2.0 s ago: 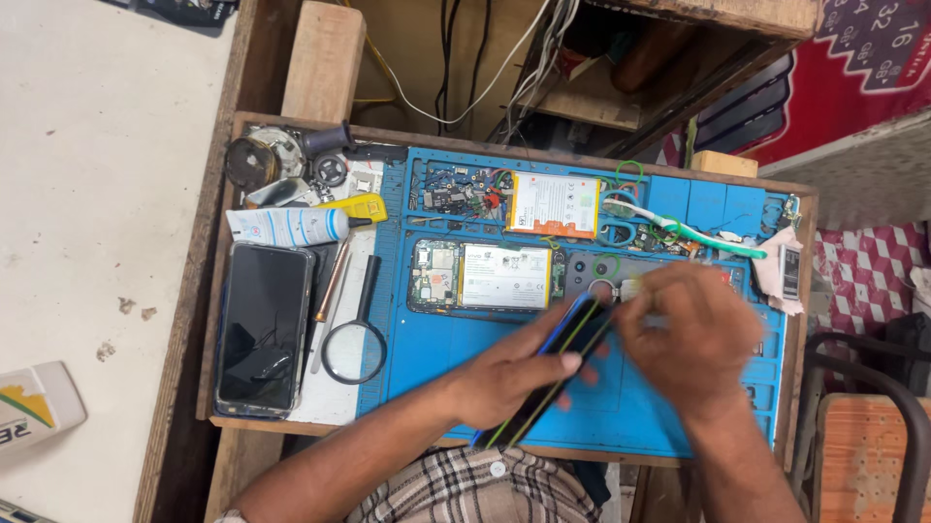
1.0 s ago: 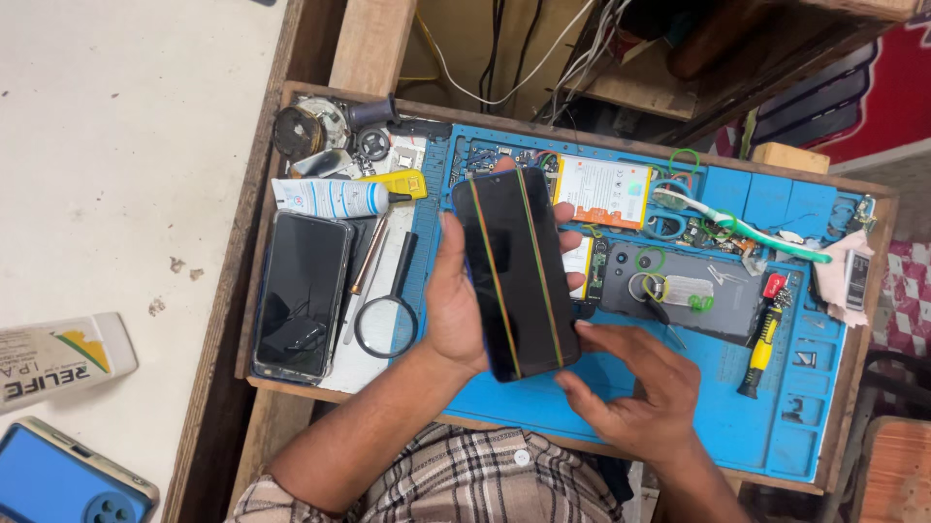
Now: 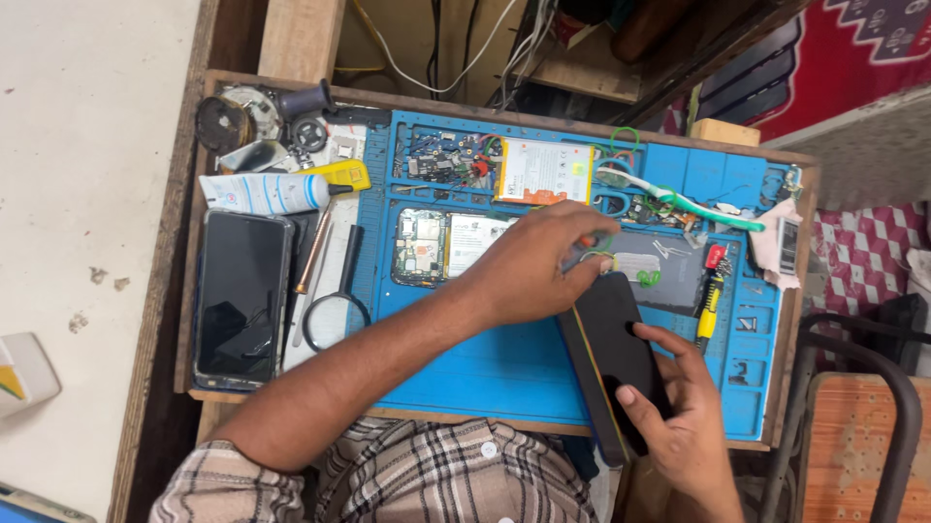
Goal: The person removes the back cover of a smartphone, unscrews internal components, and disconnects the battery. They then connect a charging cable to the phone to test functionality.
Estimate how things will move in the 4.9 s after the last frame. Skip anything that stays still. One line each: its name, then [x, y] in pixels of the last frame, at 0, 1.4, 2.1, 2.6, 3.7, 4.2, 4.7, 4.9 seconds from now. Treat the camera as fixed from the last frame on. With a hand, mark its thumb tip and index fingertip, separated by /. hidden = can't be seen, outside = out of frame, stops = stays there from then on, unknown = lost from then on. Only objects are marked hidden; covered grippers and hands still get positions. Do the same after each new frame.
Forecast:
black smartphone: [618, 363] [491, 260] [650, 325] [734, 352] [538, 269] [541, 270] [542, 274] [554, 283]
green rubber band: [596, 250] hidden hidden [583, 372] hidden hidden hidden hidden
orange-pink rubber band: [598, 375] [425, 270] [464, 326] [493, 368] hidden hidden hidden hidden
left hand: [598, 267]/[609, 234] [482, 241]/[487, 195] [641, 300]/[627, 240] [636, 290]/[627, 273] [582, 302]/[523, 210] [588, 310]/[519, 210] [588, 320]/[520, 207] [591, 333]/[533, 219]
right hand: [622, 391]/[643, 331] [554, 332]/[571, 332] [701, 367]/[685, 334] [766, 386]/[778, 348] [582, 377]/[589, 333] [586, 374]/[591, 336] [584, 374]/[591, 344] [584, 366]/[586, 347]

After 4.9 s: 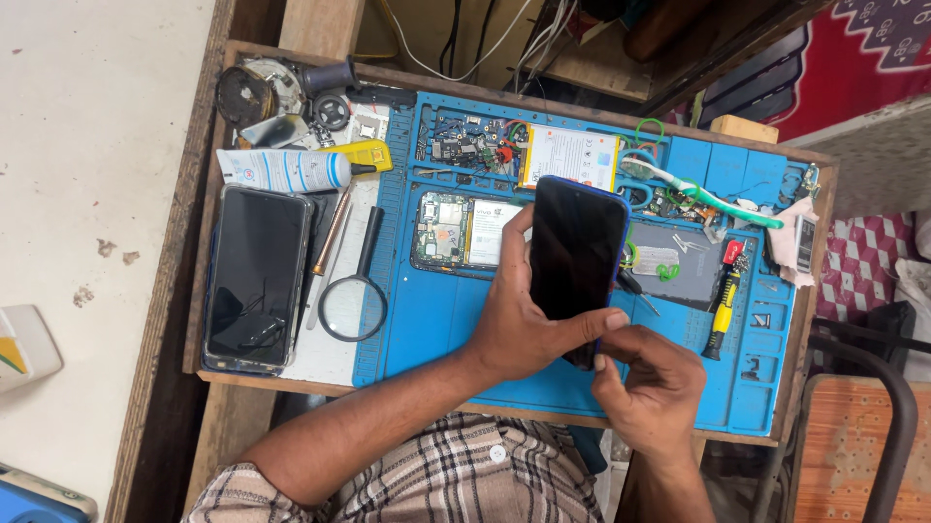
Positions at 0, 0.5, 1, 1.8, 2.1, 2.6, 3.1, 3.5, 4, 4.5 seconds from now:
black smartphone: [575, 269] [584, 285] [596, 299] [603, 302] [609, 314] [626, 315] [630, 338] [641, 364] [597, 369] [581, 356]
left hand: [615, 317]/[558, 203] [588, 289]/[564, 221] [607, 330]/[577, 232] [626, 364]/[582, 238] [626, 378]/[586, 250] [624, 385]/[603, 254] [599, 385]/[618, 288] [589, 396]/[635, 314] [589, 354]/[601, 334] [568, 344]/[591, 327]
right hand: [599, 353]/[601, 335] [615, 325]/[622, 306] [631, 308]/[645, 275] [646, 307]/[658, 275] [667, 295]/[679, 250] [698, 310]/[701, 297] [697, 350]/[691, 313] [688, 333]/[669, 314] [659, 384]/[646, 364] [642, 377]/[626, 357]

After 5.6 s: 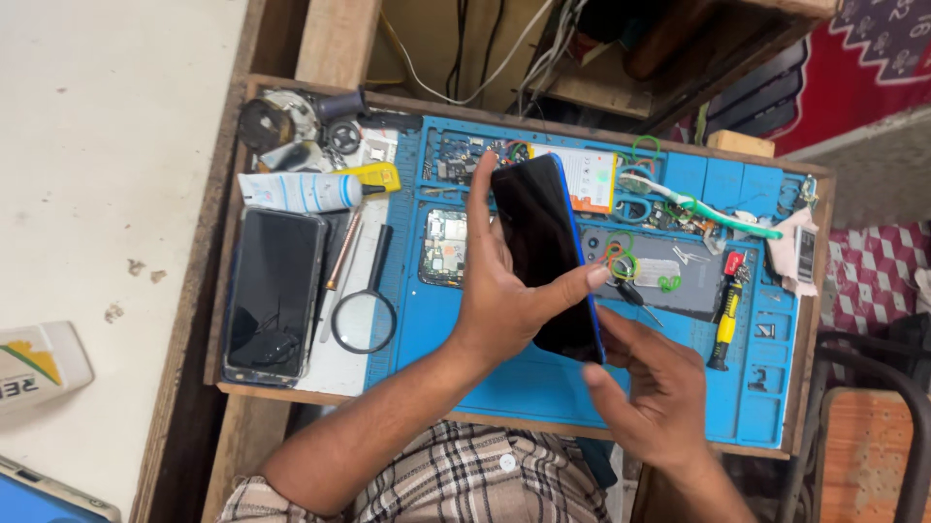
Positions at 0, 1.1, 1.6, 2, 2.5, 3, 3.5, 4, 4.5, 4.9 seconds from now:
black smartphone: [548, 257] [538, 263] [571, 299] [585, 316] [617, 337] [654, 357] [571, 317] [549, 309] [536, 307] [534, 317]
blue phone back cover: hidden hidden hidden hidden hidden hidden [614, 354] [582, 345] [567, 337] [571, 318]
left hand: [593, 276]/[489, 158] [589, 285]/[492, 165] [580, 291]/[542, 201] [618, 362]/[565, 237] [613, 371]/[621, 277] [587, 403]/[568, 304] [584, 340]/[491, 211] [573, 342]/[478, 207] [574, 361]/[494, 211] [564, 361]/[488, 211]
right hand: [589, 365]/[595, 309] [590, 338]/[585, 315] [611, 299]/[615, 279] [648, 279]/[644, 257] [674, 347]/[655, 300] [723, 366]/[707, 339] [612, 382]/[623, 349] [619, 385]/[603, 353] [592, 391]/[589, 351] [604, 385]/[599, 342]

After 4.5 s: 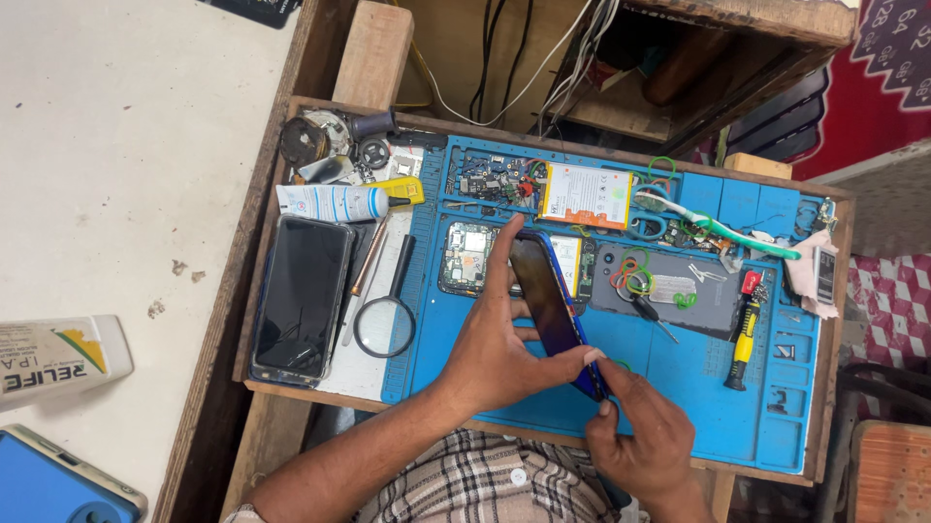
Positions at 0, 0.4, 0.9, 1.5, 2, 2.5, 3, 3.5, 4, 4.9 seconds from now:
black smartphone: [553, 311] [550, 319] [515, 322] [490, 326] [499, 314] [515, 317] [512, 312] [518, 314] [526, 316] [503, 295]
blue phone back cover: [570, 312] [578, 306] [586, 290] [628, 357] [611, 371] [578, 340] stops
left hand: [588, 360]/[513, 217] [579, 361]/[508, 217] [523, 345]/[504, 236] [492, 307]/[519, 276] [478, 273]/[529, 273] [505, 284]/[541, 273] [495, 273]/[542, 273] [506, 280]/[537, 268] [514, 282]/[544, 283] [481, 248]/[530, 257]
right hand: [609, 397]/[606, 357] [621, 391]/[615, 348] [645, 372]/[646, 331] [718, 405]/[706, 377] [701, 398]/[688, 378] [584, 388]/[597, 344] [498, 422]/[526, 333] [549, 352]/[579, 283] [541, 338]/[560, 287] [551, 368]/[553, 309]

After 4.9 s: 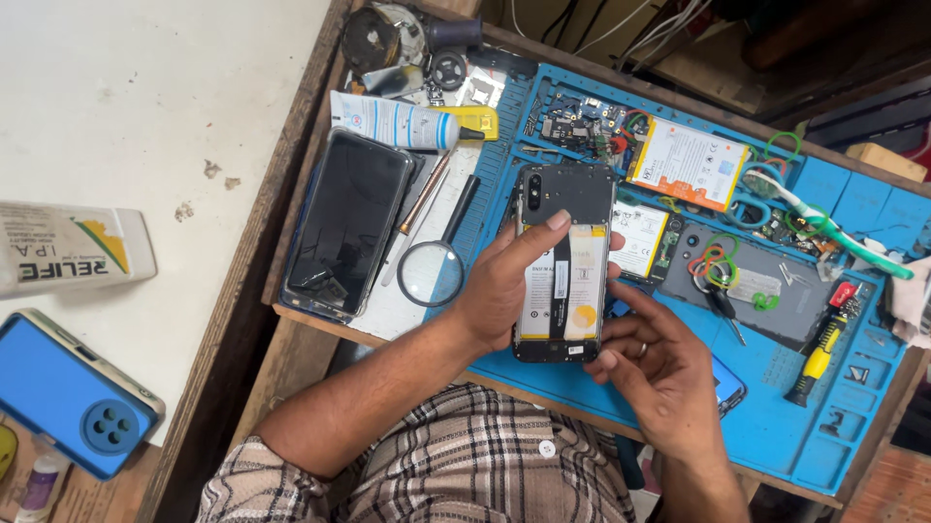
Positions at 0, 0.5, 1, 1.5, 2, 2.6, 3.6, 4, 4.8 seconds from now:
black smartphone: [563, 264] [557, 254] [514, 257] [506, 324] [534, 319] [563, 335] stops
blue phone back cover: [723, 382] [723, 382] [640, 355] [707, 350] [722, 345] stops
yellow and black screwdriver: [816, 359] [816, 359] [816, 359] [816, 359] [816, 359] [816, 359] [921, 399] [930, 428] [773, 375]
left hand: [559, 213]/[610, 229] [542, 203]/[592, 212] [517, 299]/[531, 197] [542, 379]/[496, 213] [598, 377]/[528, 230] [524, 378]/[531, 280] [569, 398]/[594, 330] [569, 393]/[591, 334] [575, 383]/[589, 328]
right hand: [602, 353]/[614, 286] [593, 343]/[600, 289] [604, 387]/[647, 340] [683, 396]/[722, 344] [581, 397]/[622, 310] [711, 391]/[770, 349] outside outside [756, 365]/[867, 363]

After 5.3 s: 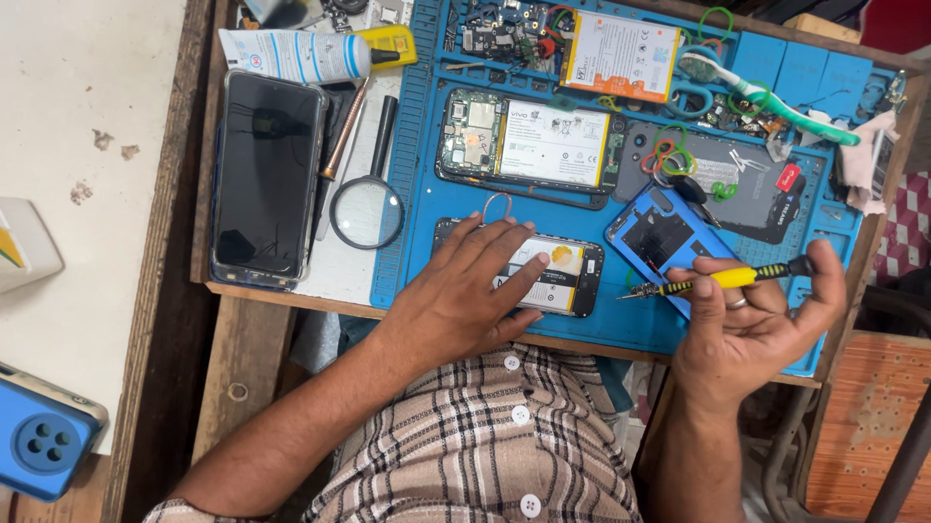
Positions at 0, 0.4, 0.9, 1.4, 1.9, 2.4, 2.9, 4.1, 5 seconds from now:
yellow and black screwdriver: [726, 279] [718, 284] [686, 265] [662, 269] [648, 260] [634, 264] [651, 265] [648, 273] [678, 264]
left hand: [536, 320]/[540, 262] [533, 320]/[540, 269] [533, 322]/[541, 267] [533, 323]/[540, 267] [531, 325]/[538, 269] [532, 325]/[541, 267] [499, 337]/[513, 276] [556, 321]/[556, 279] [581, 297]/[580, 269]
right hand: [705, 274]/[810, 257] [693, 275]/[792, 287] [664, 259]/[751, 270] [635, 268]/[714, 275] [630, 270]/[701, 266] [631, 273]/[689, 263] [640, 280]/[720, 265] [620, 305]/[705, 291] [662, 268]/[738, 268]

